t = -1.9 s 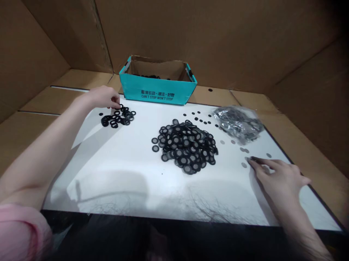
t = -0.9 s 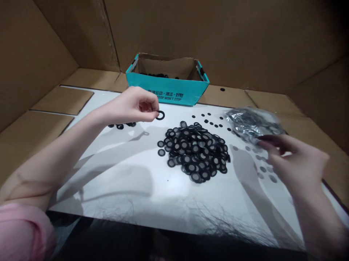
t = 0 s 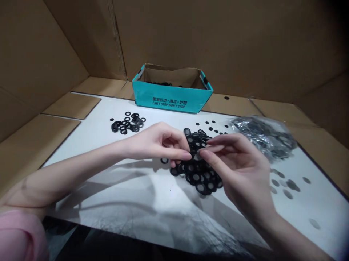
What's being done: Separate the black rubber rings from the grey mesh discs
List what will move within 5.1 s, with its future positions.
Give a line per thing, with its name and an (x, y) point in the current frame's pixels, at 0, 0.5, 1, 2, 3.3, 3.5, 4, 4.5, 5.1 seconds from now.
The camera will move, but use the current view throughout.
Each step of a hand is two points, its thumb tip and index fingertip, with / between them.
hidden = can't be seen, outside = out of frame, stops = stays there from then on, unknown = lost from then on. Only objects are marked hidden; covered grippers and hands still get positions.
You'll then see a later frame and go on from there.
black rubber ring: (192, 154) (196, 158) (198, 158) (196, 164) (199, 159) (195, 162) stops
grey mesh disc: (201, 152) (198, 158) (198, 158) (196, 164) (199, 160) (195, 163) stops
left hand: (191, 159)/(186, 159) (200, 165)/(194, 163) (200, 163)/(193, 160) (198, 170)/(188, 168) (202, 165)/(196, 165) (195, 170)/(189, 168) (198, 168)/(191, 167) (198, 166)/(195, 167) (194, 165)/(192, 167)
right hand: (201, 148)/(209, 143) (200, 154)/(200, 161) (200, 159)/(200, 171) (199, 165)/(201, 178) (203, 161)/(204, 173) (201, 163)/(200, 174) (202, 163)/(202, 171) (200, 163)/(200, 172) (200, 162)/(198, 170)

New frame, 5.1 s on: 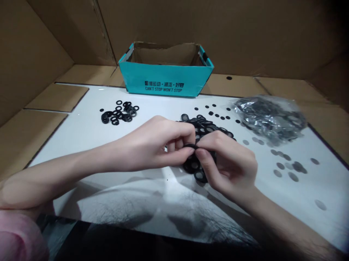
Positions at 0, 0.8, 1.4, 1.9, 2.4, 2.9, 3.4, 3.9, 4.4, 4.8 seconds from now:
black rubber ring: (191, 146) (199, 151) (197, 150) (195, 148) (198, 151) (200, 155) (196, 153) hidden hidden hidden
grey mesh disc: (191, 148) (199, 151) (196, 150) (195, 148) (198, 151) (200, 155) hidden hidden hidden hidden
left hand: (190, 152)/(188, 156) (200, 161)/(195, 153) (199, 159)/(192, 154) (204, 161)/(191, 150) (205, 163)/(198, 151) (206, 162)/(200, 152) (201, 156)/(192, 152) (126, 109)/(119, 103) (116, 114)/(116, 111) (120, 102)/(115, 104)
right hand: (197, 149)/(195, 158) (202, 145)/(197, 159) (198, 147)/(187, 148) (196, 146)/(183, 142) (198, 147)/(190, 147) (196, 152)/(186, 150) (193, 155)/(188, 145) (217, 135)/(213, 125) (264, 138)/(269, 143) (295, 153)/(296, 148)

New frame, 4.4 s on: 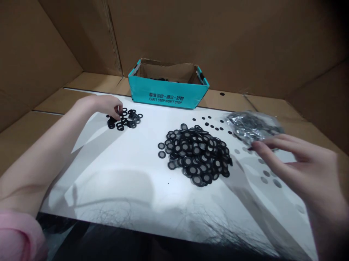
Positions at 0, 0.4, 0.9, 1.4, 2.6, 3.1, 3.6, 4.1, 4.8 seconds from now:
black rubber ring: hidden hidden hidden (127, 114) (187, 155) (190, 153) (191, 158) (190, 162) (196, 165)
grey mesh disc: (245, 149) (245, 149) (243, 148) (245, 150) (197, 153) (199, 157) (194, 159) (191, 162) (198, 164)
left hand: (122, 120)/(120, 117) (126, 109)/(121, 111) (125, 114)/(129, 110) (127, 115)/(130, 112) (183, 162)/(189, 154) (187, 161)/(195, 152) (193, 167)/(198, 159) (198, 161)/(188, 164) (201, 160)/(190, 162)
right hand: (250, 148)/(255, 152) (277, 162)/(278, 158) (246, 150)/(242, 148) (243, 148)/(246, 150) (193, 155)/(206, 145) (191, 159)/(204, 149) (187, 157)/(193, 166) (183, 165)/(189, 170) (189, 168)/(199, 176)

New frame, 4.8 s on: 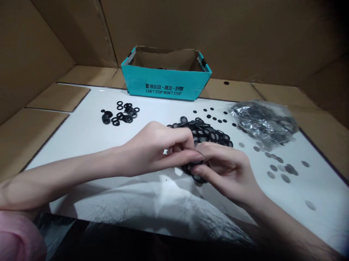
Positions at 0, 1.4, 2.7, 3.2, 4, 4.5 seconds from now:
black rubber ring: (195, 162) (190, 155) (185, 154) (183, 154) (187, 155) (197, 157)
grey mesh disc: (196, 161) (190, 156) (185, 155) (184, 156) (187, 156) (197, 157)
left hand: (200, 157)/(188, 159) (191, 160)/(185, 160) (185, 161)/(181, 162) (181, 160)/(179, 160) (186, 162)/(177, 163) (197, 169)/(195, 159)
right hand: (186, 166)/(197, 174) (192, 158)/(195, 170) (190, 157)/(190, 168) (189, 156)/(189, 166) (192, 156)/(192, 168) (199, 151)/(192, 166)

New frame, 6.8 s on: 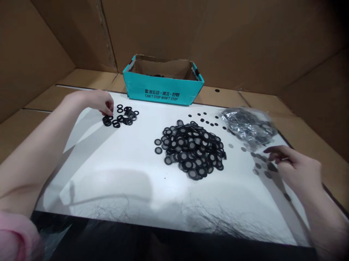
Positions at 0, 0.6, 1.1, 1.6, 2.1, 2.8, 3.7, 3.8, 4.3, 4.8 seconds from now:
black rubber ring: (110, 117) (110, 111) (131, 102) (176, 144) (181, 152) (183, 154) (185, 153) (185, 157) (188, 154) (186, 154)
grey mesh disc: (254, 155) (255, 155) (254, 156) (195, 159) (188, 161) (184, 156) (186, 155) stops
left hand: (117, 116)/(111, 115) (119, 112)/(110, 110) (136, 101)/(128, 104) (177, 148)/(177, 148) (182, 154)/(180, 153) (181, 158)/(182, 157) (188, 159)/(182, 161) (189, 163)/(182, 160) (188, 158)/(181, 158) (188, 157)/(182, 156)
right hand: (278, 162)/(266, 154) (258, 158)/(265, 159) (247, 150)/(254, 152) (192, 157)/(200, 171) (184, 156)/(193, 171) (179, 153)/(190, 169) (185, 155)/(187, 166) (187, 153)/(188, 165) (191, 152)/(187, 160) (186, 157)/(187, 166)

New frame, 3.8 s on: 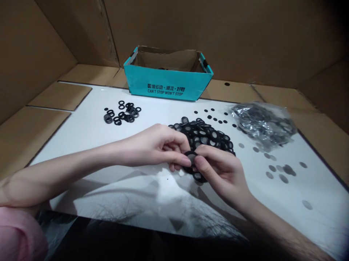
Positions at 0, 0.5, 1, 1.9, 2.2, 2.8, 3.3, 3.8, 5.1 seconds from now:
black rubber ring: (190, 159) (193, 156) (192, 156) (189, 155) (191, 153) (189, 153) (191, 150) (186, 153) (191, 152)
grey mesh disc: (191, 159) (193, 156) (192, 156) (189, 156) (191, 154) (189, 155) (191, 152) (186, 154) (192, 154)
left hand: (194, 166)/(186, 162) (194, 160)/(185, 159) (194, 160)/(187, 158) (188, 161)/(184, 161) (194, 161)/(188, 160) (190, 162)/(185, 163) (192, 158)/(189, 159) (185, 160)/(182, 160) (192, 158)/(188, 160)

